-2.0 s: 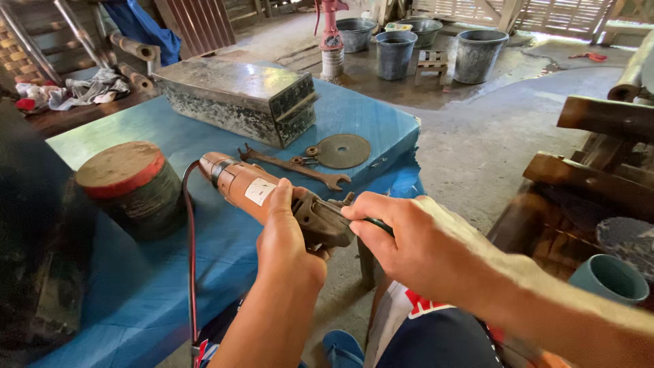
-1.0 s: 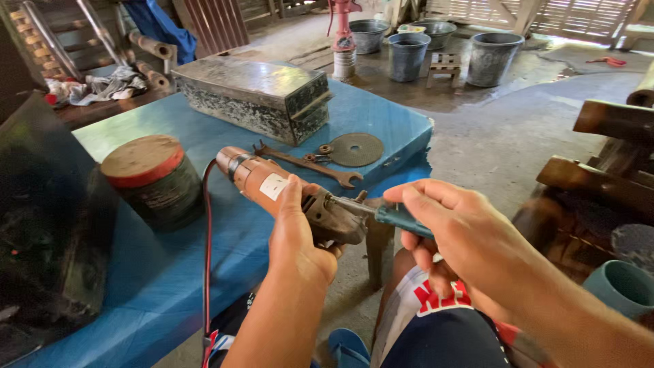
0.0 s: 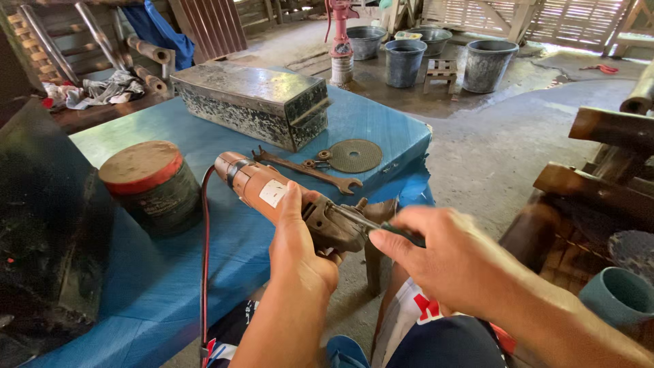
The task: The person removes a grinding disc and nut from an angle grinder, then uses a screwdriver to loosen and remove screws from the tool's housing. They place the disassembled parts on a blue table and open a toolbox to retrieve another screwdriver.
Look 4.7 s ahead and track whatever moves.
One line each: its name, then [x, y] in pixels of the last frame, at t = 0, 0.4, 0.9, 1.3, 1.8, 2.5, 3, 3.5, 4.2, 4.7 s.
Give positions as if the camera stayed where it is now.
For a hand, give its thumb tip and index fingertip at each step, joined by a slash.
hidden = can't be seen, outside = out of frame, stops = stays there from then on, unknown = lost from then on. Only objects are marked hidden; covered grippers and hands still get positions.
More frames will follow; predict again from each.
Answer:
green-handled screwdriver: [391, 230] [389, 231] [370, 226] [390, 228] [392, 226] [406, 223] [343, 186] [371, 142] [400, 183] [384, 219]
left hand: [288, 186]/[307, 199] [286, 185]/[306, 198] [288, 185]/[307, 197] [287, 187]/[306, 198] [287, 193]/[312, 194] [287, 192]/[313, 194] [287, 194]/[314, 196] [288, 193]/[316, 195] [284, 193]/[314, 196] [266, 227]/[316, 204]
right hand: [392, 245]/[402, 252] [379, 237]/[400, 235] [383, 234]/[397, 240] [383, 242]/[399, 246] [382, 234]/[397, 227] [388, 235]/[402, 226] [331, 200]/[351, 197] [359, 161]/[376, 172] [382, 187]/[388, 205] [362, 215]/[361, 242]

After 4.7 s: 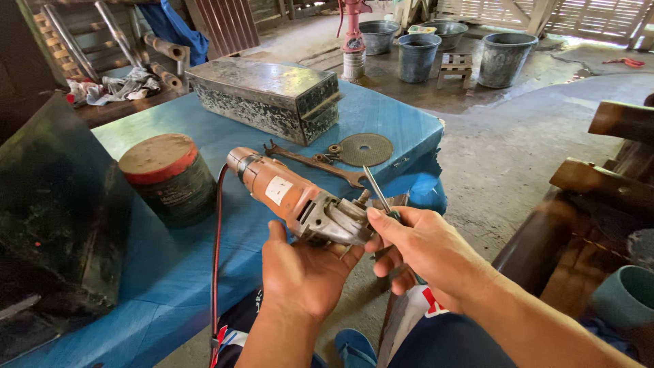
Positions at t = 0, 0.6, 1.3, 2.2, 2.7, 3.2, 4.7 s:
green-handled screwdriver: [389, 213] [392, 210] [380, 221] [377, 232] [377, 231] [378, 230] [389, 231]
left hand: [274, 220]/[322, 198] [270, 213]/[328, 198] [277, 184]/[306, 191] [286, 184]/[313, 182] [285, 183]/[313, 181] [285, 182]/[315, 181] [288, 182]/[319, 182]
right hand: [368, 208]/[366, 235] [373, 205]/[374, 235] [383, 232]/[389, 238] [375, 241]/[373, 237] [374, 235]/[376, 237] [376, 238]/[373, 235] [399, 218]/[380, 242]

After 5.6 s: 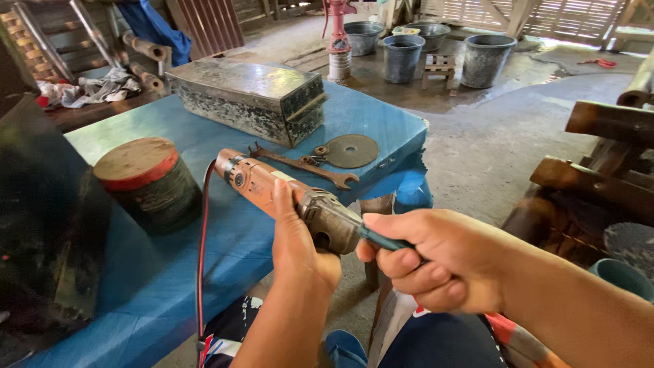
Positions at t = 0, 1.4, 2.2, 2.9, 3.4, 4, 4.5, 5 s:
green-handled screwdriver: [371, 235] [375, 235] [367, 227] [371, 234] [370, 236] [347, 228] [351, 232] [380, 219]
left hand: [272, 185]/[298, 187] [272, 184]/[301, 185] [264, 187]/[296, 184] [265, 188]/[297, 185] [263, 191]/[295, 188] [257, 196]/[295, 190] [256, 198]/[301, 192] [250, 200]/[293, 205]
right hand: [376, 219]/[373, 258] [375, 220]/[368, 260] [368, 241]/[376, 260] [373, 243]/[376, 225] [353, 241]/[364, 225] [357, 244]/[367, 252] [365, 242]/[373, 241] [351, 237]/[377, 239]

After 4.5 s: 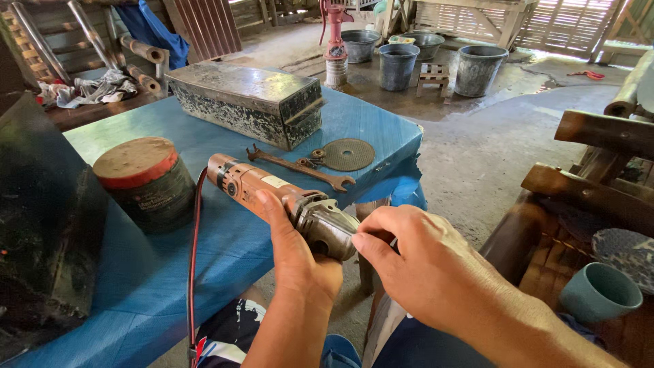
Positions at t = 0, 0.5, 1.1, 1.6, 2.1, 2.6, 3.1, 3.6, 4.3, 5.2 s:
gray metal grinder gear head: [327, 230] [326, 230] [320, 231] [329, 232] [333, 230] [331, 231] [331, 232] [323, 231] [309, 231] [311, 225]
green-handled screwdriver: [349, 233] [378, 221] [349, 211] [367, 239] [366, 240] [373, 243] [372, 245] [354, 208] [328, 209] [333, 207]
left hand: [256, 199]/[300, 193] [250, 201]/[292, 206] [246, 211]/[295, 191] [246, 212]/[297, 192] [249, 213]/[297, 191] [248, 212]/[302, 193] [245, 207]/[306, 187] [249, 213]/[303, 193] [242, 231]/[293, 195] [255, 227]/[292, 199]
right hand: [364, 244]/[371, 242] [350, 238]/[375, 240] [323, 223]/[344, 229] [371, 241]/[374, 233] [377, 240]/[378, 244] [371, 256]/[376, 238] [364, 258]/[361, 226] [320, 212]/[349, 226] [306, 216]/[330, 223] [312, 213]/[331, 212]

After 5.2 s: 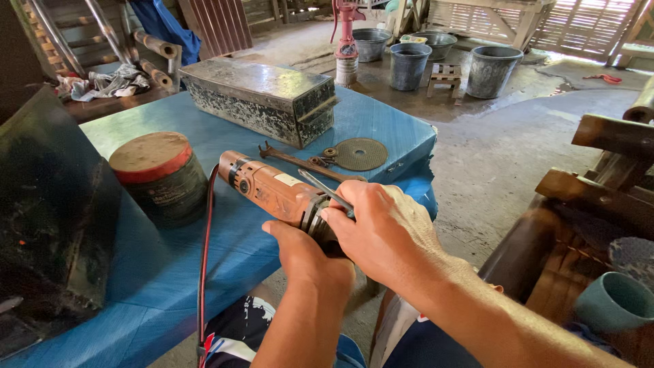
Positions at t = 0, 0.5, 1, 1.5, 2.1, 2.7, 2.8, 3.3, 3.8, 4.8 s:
gray metal grinder gear head: [324, 225] [326, 224] [344, 230] [341, 235] [342, 234] [342, 234] [343, 235] [340, 234] [339, 235] [329, 235]
green-handled screwdriver: [347, 208] [348, 205] [400, 225] [373, 242] [373, 243] [384, 261] [367, 245] [385, 242] [380, 255] [369, 231]
right hand: [326, 213]/[345, 212] [330, 207]/[347, 208] [389, 239]/[383, 235] [381, 250]/[371, 246] [382, 249]/[369, 245] [383, 241]/[376, 275] [383, 255]/[393, 272] [373, 250]/[383, 243] [365, 271]/[374, 254] [359, 248]/[384, 251]

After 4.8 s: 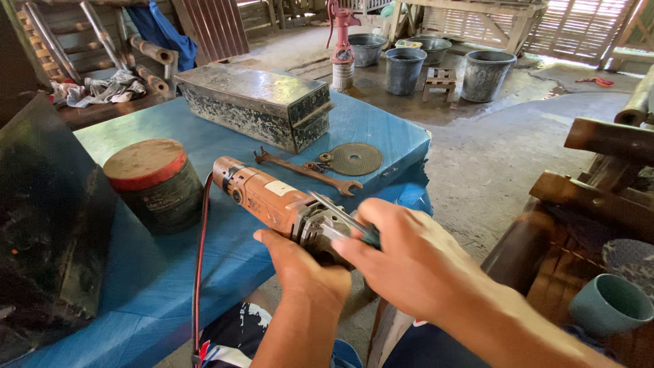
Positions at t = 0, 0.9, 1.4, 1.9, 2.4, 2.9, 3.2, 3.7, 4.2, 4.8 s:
orange angle grinder body: [262, 196] [267, 198] [264, 208] [296, 240] stops
gray metal grinder gear head: [327, 237] [331, 243] [345, 265] [343, 292] [287, 314] [247, 187] [269, 176] [280, 173] [258, 169] [237, 171]
green-handled screwdriver: [366, 233] [362, 248] [386, 171] [319, 170] [345, 164] [350, 208] [348, 205] [340, 180] [324, 159] [342, 143]
left hand: [258, 228]/[300, 196] [260, 234]/[306, 204] [256, 236]/[312, 217] [259, 243]/[320, 245] [196, 260]/[258, 279] [138, 141]/[223, 149] [164, 137]/[243, 144] [192, 155]/[271, 148] [186, 147]/[275, 137] [183, 158]/[235, 148]
right hand: [356, 250]/[381, 253] [344, 258]/[362, 251] [360, 187]/[371, 189] [316, 185]/[325, 171] [326, 178]/[343, 175] [329, 150]/[306, 208] [324, 150]/[297, 189] [306, 148]/[309, 191] [293, 142]/[299, 181] [308, 137]/[309, 156]

